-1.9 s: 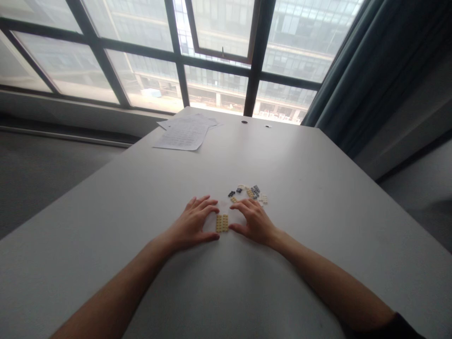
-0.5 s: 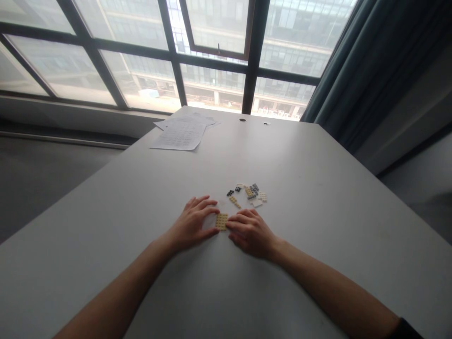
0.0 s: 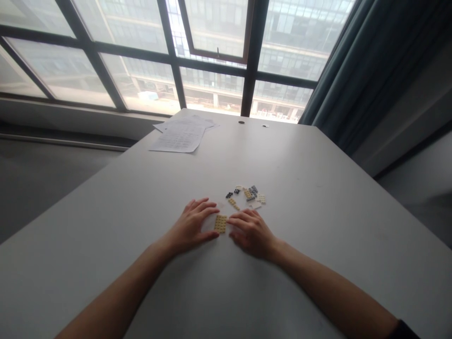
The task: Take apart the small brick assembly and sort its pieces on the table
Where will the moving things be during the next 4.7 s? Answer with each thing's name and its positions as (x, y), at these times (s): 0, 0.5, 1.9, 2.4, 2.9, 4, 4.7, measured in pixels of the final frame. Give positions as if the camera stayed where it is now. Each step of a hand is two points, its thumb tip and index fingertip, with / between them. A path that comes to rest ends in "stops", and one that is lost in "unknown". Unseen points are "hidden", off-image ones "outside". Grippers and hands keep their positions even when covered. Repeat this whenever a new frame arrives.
small tan plate: (232, 202) (232, 201) (232, 220) stops
narrow tan plate: (237, 207) (237, 207) (237, 207) (237, 207) (240, 212) (236, 220) (236, 220)
right hand: (231, 232)/(226, 223) (242, 202)/(230, 201) (232, 224)/(231, 217) (243, 206)/(232, 203) (241, 214)/(238, 211) (237, 225)/(235, 217) (240, 218)/(237, 207)

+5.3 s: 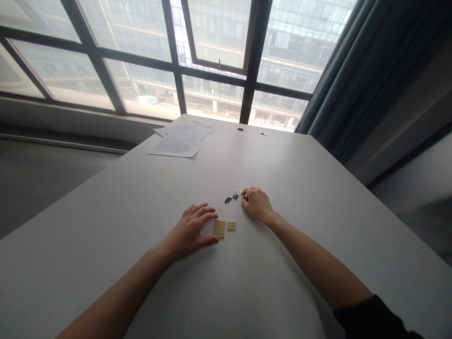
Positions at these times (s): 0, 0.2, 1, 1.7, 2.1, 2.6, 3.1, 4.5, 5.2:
medium tan plate: (245, 197) (244, 195) (249, 219) (248, 218) (251, 218) (247, 222) (242, 227) stops
long gray plate: hidden hidden (252, 204) (252, 204) (252, 204) (252, 204) (252, 204) (248, 205) (242, 221)
right hand: (244, 199)/(242, 197) (245, 198)/(242, 193) (254, 222)/(249, 211) (248, 227)/(249, 210) (255, 217)/(248, 222) (247, 228)/(248, 218) (242, 233)/(242, 222) (253, 199)/(248, 201) (243, 231)/(244, 211)

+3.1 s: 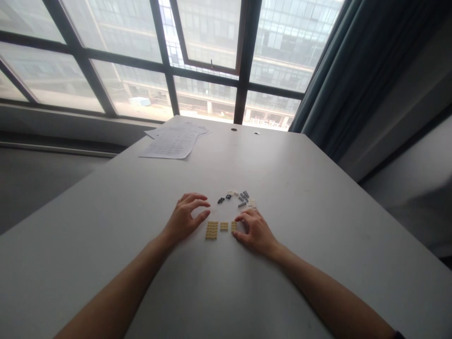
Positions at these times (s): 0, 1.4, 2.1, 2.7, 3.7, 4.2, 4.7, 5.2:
long gray plate: (242, 204) (239, 205) (232, 222) (245, 214) (245, 224) (242, 229) (239, 227) (238, 227)
left hand: (208, 210)/(208, 208) (226, 214)/(227, 203) (230, 218)/(232, 217) (231, 229)/(234, 227) (232, 238)/(238, 234) stops
right hand: (235, 233)/(235, 222) (244, 199)/(239, 201) (233, 232)/(235, 212) (249, 214)/(243, 210) (240, 230)/(243, 222) (239, 237)/(246, 232) (242, 232)/(240, 223) (241, 231)/(238, 223)

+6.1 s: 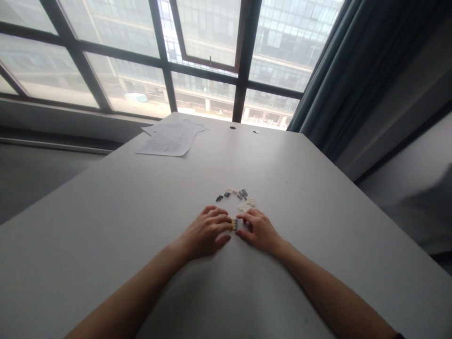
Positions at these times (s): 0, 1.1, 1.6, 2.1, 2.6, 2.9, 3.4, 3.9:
narrow white plate: (251, 200) hidden (251, 197) (261, 201) (269, 213) (269, 211) (266, 208) (257, 207)
left hand: (230, 235)/(236, 230) (216, 210)/(218, 210) (213, 205)/(215, 204) (247, 196)/(242, 189) (245, 189)/(242, 188) (245, 188)/(245, 189) (263, 209)/(267, 203) (255, 210)/(260, 204)
right hand: (238, 231)/(235, 219) (249, 200)/(249, 194) (251, 200)/(250, 195) (262, 202)/(264, 197) (271, 212)/(274, 209) (270, 213)/(274, 211) (270, 208)/(273, 208) (258, 211)/(261, 211)

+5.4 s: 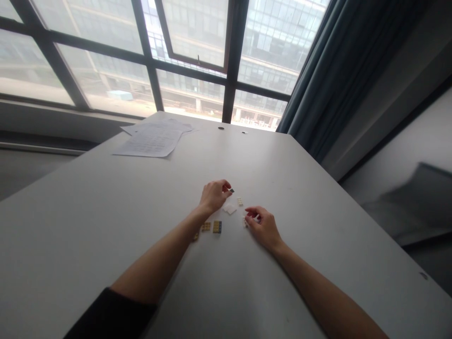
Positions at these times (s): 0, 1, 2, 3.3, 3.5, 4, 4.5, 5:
narrow white plate: (246, 219) (233, 227) stops
narrow gray plate: (230, 190) (218, 195) (230, 227) stops
narrow gray plate: (219, 199) (219, 199) (219, 199) (219, 199) (219, 199) (219, 199) (218, 197) (240, 195)
left hand: (231, 193)/(232, 191) (214, 195)/(223, 197) (229, 232)/(231, 227) (195, 192)/(193, 194) (195, 195)/(193, 197) stops
right hand: (247, 217)/(245, 212) (245, 211)/(244, 207) (236, 233)/(234, 223) (231, 234)/(230, 220) (231, 233)/(229, 222) (232, 218)/(231, 206) (220, 203)/(218, 198) (249, 193)/(237, 197)

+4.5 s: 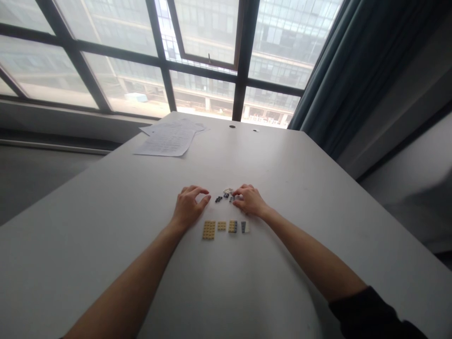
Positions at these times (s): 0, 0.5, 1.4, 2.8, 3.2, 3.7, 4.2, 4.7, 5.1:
narrow gray plate: (234, 197) (259, 195) (242, 225) stops
small gray brick: (233, 191) (233, 191) (233, 191) (236, 192) (245, 192) (261, 195) (253, 215) (247, 210) (247, 212)
small gray brick: (230, 201) (230, 201) (230, 201) (230, 201) (230, 198) (230, 182) (242, 214) stops
left hand: (209, 196)/(208, 195) (210, 196)/(209, 196) (210, 197)/(209, 196) (222, 203)/(225, 196) (230, 200)/(232, 199) (227, 182)/(231, 181) (241, 215)/(241, 214) (239, 208)/(240, 206) (238, 209)/(241, 209)
right hand: (234, 202)/(232, 196) (265, 193)/(252, 197) (242, 232)/(239, 222) (236, 195)/(235, 194) (245, 191)/(242, 192) (264, 193)/(259, 198) (253, 219)/(251, 218) (248, 210)/(246, 208) (248, 211)/(246, 211)

